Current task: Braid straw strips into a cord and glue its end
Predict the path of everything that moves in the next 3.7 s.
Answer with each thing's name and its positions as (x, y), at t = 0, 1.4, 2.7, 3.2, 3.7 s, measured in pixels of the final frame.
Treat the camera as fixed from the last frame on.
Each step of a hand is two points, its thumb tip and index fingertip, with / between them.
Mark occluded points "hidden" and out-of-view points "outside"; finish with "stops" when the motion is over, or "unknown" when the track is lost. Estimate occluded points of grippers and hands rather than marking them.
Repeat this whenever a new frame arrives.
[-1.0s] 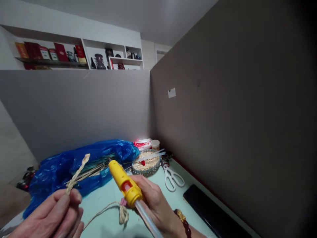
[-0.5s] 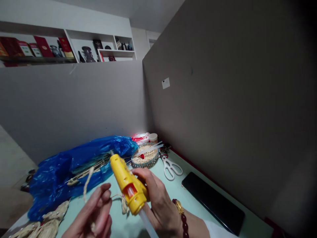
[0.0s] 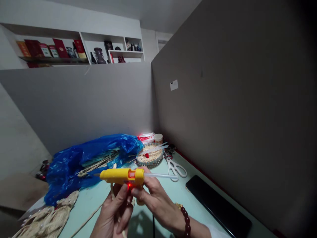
yellow hot glue gun: (125, 177) (128, 176) (121, 170) (118, 183) (112, 206)
braided straw cord: (112, 192) (113, 187) (97, 162) hidden hidden
left hand: (128, 182)/(127, 181) (132, 178)/(130, 179) (118, 176)/(121, 174) unknown
right hand: (129, 191)/(125, 190) (147, 174)/(146, 178) outside unknown

